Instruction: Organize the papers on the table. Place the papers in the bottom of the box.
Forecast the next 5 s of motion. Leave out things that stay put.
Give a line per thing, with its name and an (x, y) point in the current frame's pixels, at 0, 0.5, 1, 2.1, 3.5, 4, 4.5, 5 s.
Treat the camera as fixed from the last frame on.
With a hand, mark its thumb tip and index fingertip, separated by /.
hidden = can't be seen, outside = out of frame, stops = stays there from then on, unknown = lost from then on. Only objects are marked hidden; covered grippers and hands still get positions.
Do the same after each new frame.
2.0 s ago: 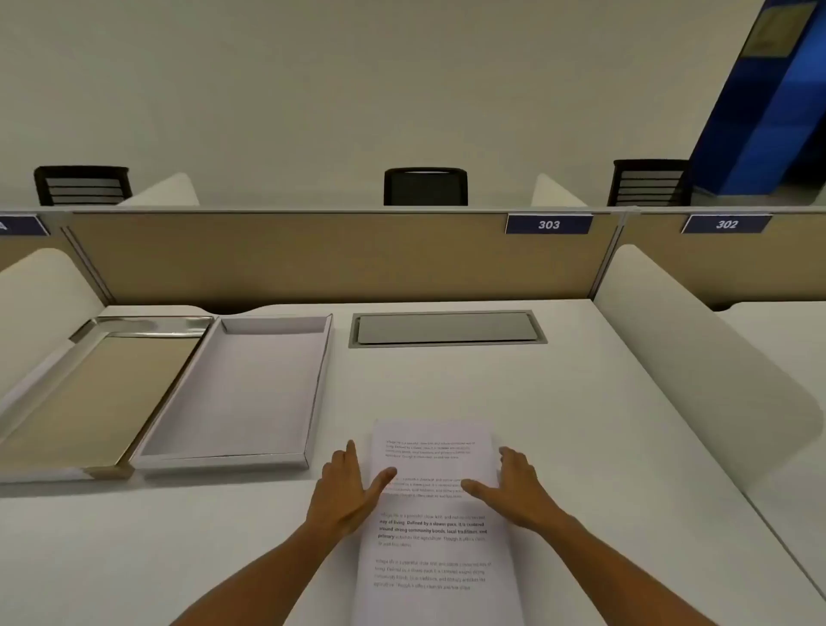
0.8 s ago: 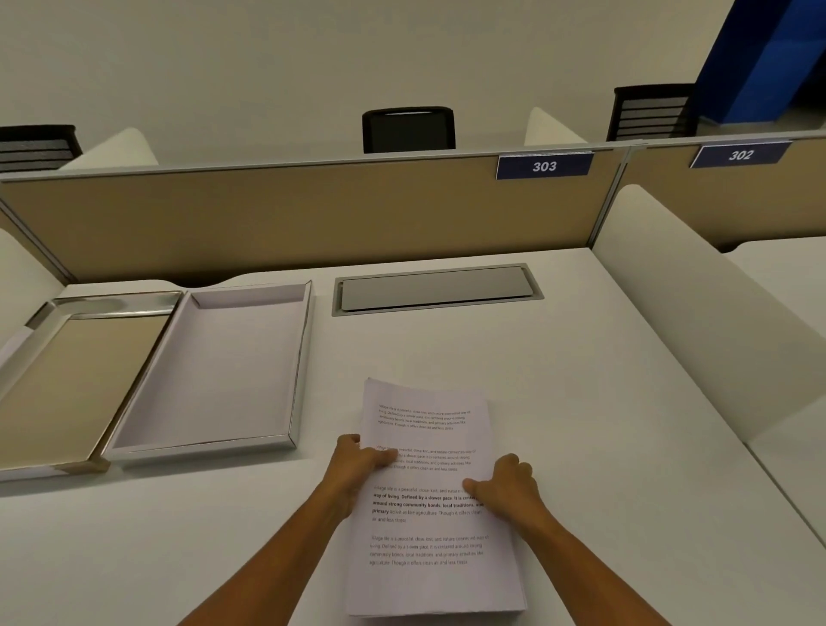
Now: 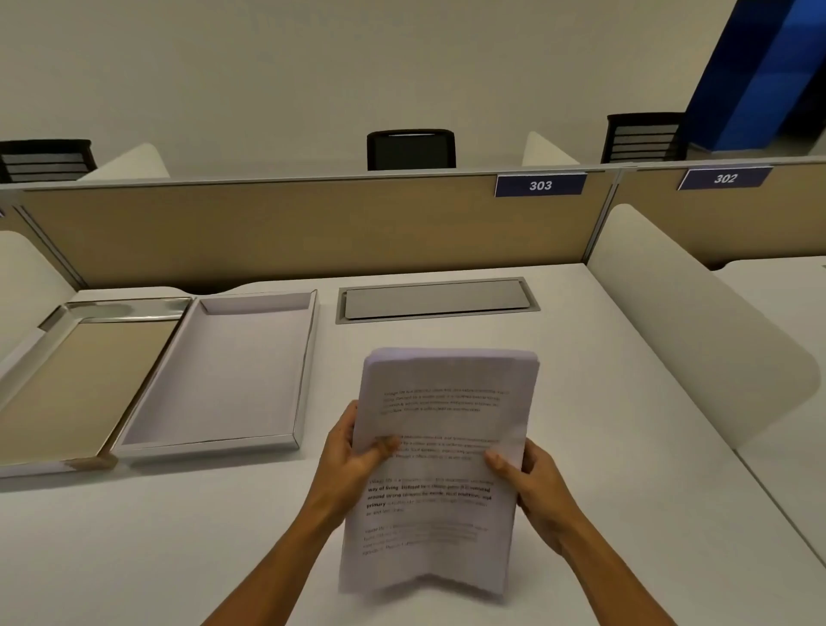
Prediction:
stack of printed papers: (439, 472) (436, 440) (432, 431) (437, 436) (405, 431) (312, 422) (228, 345) (230, 354)
left hand: (397, 440)/(385, 405) (395, 446)/(371, 401) (381, 431)/(362, 396) (383, 452)/(365, 415) (350, 432)/(346, 419) (260, 421)/(263, 420) (187, 340)/(180, 346) (197, 354)/(189, 357)
right hand: (482, 453)/(482, 436) (471, 446)/(479, 419) (487, 428)/(490, 397) (492, 442)/(496, 413) (460, 416)/(453, 415) (366, 395)/(359, 403) (280, 323)/(282, 325) (273, 333)/(278, 340)

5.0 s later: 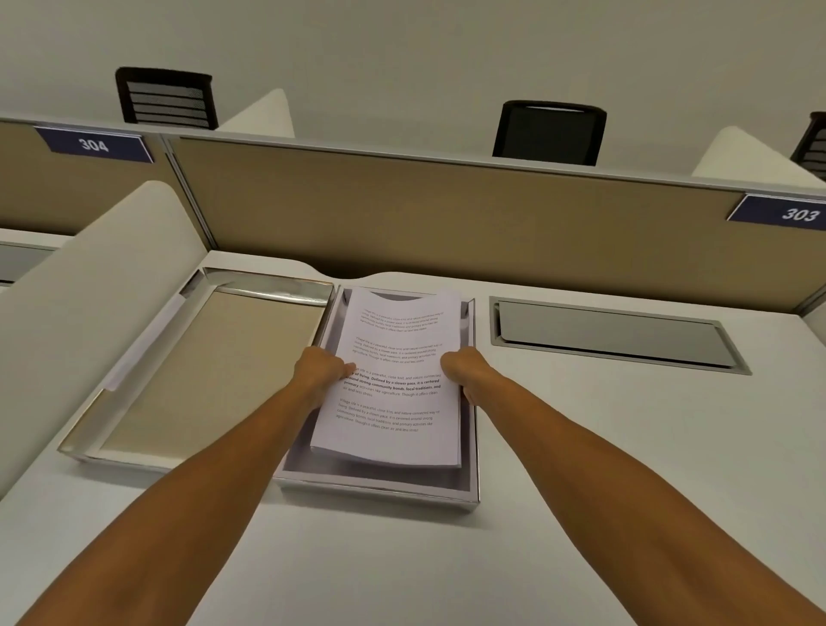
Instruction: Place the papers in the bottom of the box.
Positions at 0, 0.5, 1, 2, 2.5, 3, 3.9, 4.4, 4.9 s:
stack of printed papers: (395, 376) (391, 378) (394, 382) (392, 383) (391, 386) (393, 385) (393, 385) (390, 386) (388, 396)
left hand: (356, 368)/(344, 367) (354, 372)/(336, 369) (354, 370)/(345, 375) (352, 372)/(334, 375) (275, 377)/(267, 372) (323, 423)/(329, 426) (336, 388)/(363, 409) (363, 403)/(377, 409) (197, 456)/(168, 500)
right hand: (446, 360)/(444, 364) (437, 365)/(437, 370) (433, 373)/(441, 375) (423, 386)/(455, 348) (418, 393)/(427, 363) (397, 366)/(397, 336) (386, 305)/(397, 313) (382, 305)/(387, 300) (372, 312)/(375, 296)

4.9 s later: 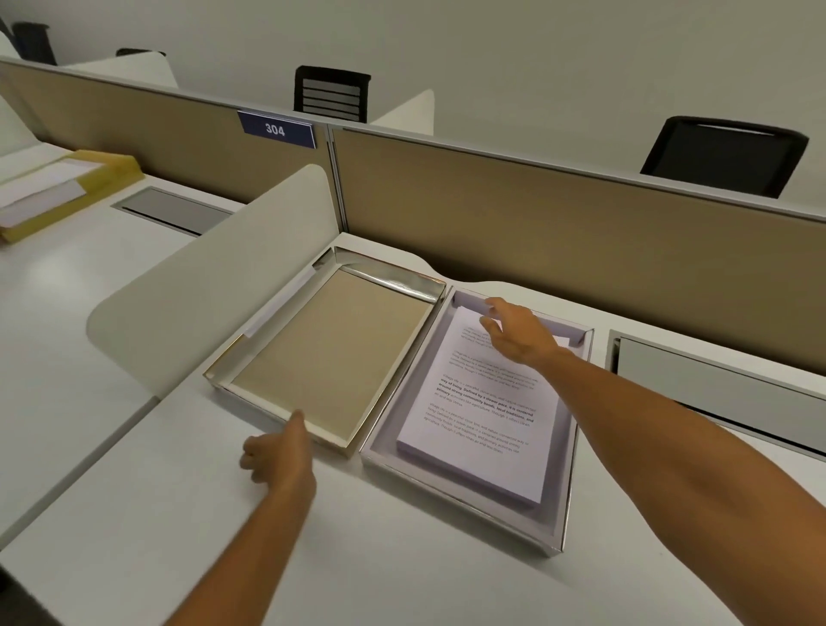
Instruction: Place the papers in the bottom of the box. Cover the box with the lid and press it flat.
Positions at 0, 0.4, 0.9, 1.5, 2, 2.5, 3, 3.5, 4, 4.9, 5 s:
gold-trimmed box lid: (336, 346) (333, 351) (323, 326) (348, 321) (379, 339) (424, 348) (443, 362) (468, 375) (488, 393) (489, 404) (489, 404)
left hand: (302, 414)/(271, 444) (296, 418)/(276, 420) (317, 385)/(293, 376) (342, 398)/(291, 364) (367, 419)/(322, 383) (331, 388)/(327, 381) (365, 388)/(364, 394) (385, 394)/(365, 372) (402, 399)/(386, 372) (422, 400)/(403, 375) (428, 398)/(409, 373)
right hand: (482, 320)/(487, 304) (508, 331)/(512, 313) (544, 333)/(546, 317) (404, 296)/(401, 295) (382, 266)/(376, 269) (460, 326)/(448, 312) (529, 370)/(513, 367) (546, 408)/(572, 375) (570, 435)/(587, 418) (563, 454)/(584, 433) (561, 458)/(582, 439)

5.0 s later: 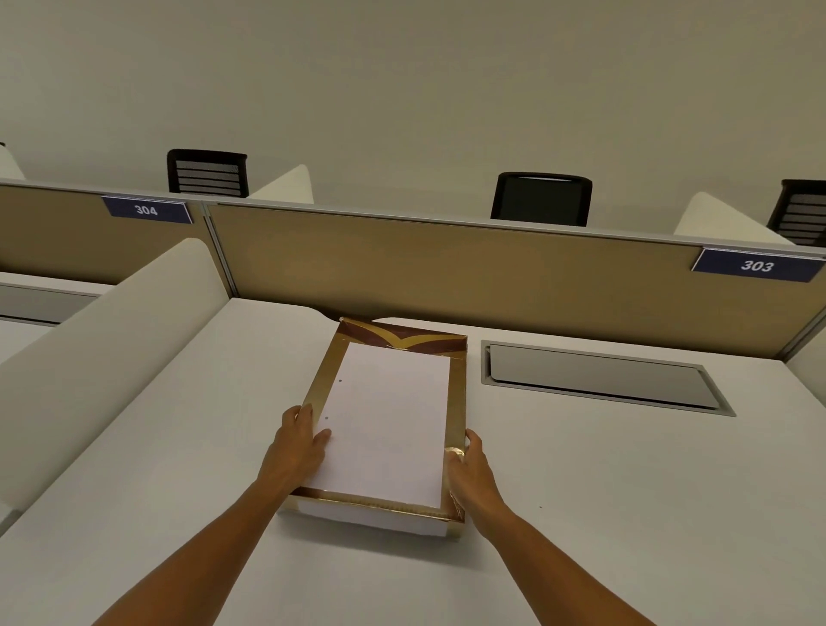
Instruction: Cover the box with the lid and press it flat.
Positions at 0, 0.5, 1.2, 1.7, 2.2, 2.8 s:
left hand: (331, 427)/(311, 410) (360, 402)/(337, 371) (365, 407)/(347, 376) stops
right hand: (450, 448)/(465, 429) (419, 411)/(446, 381) (408, 401)/(435, 376) stops

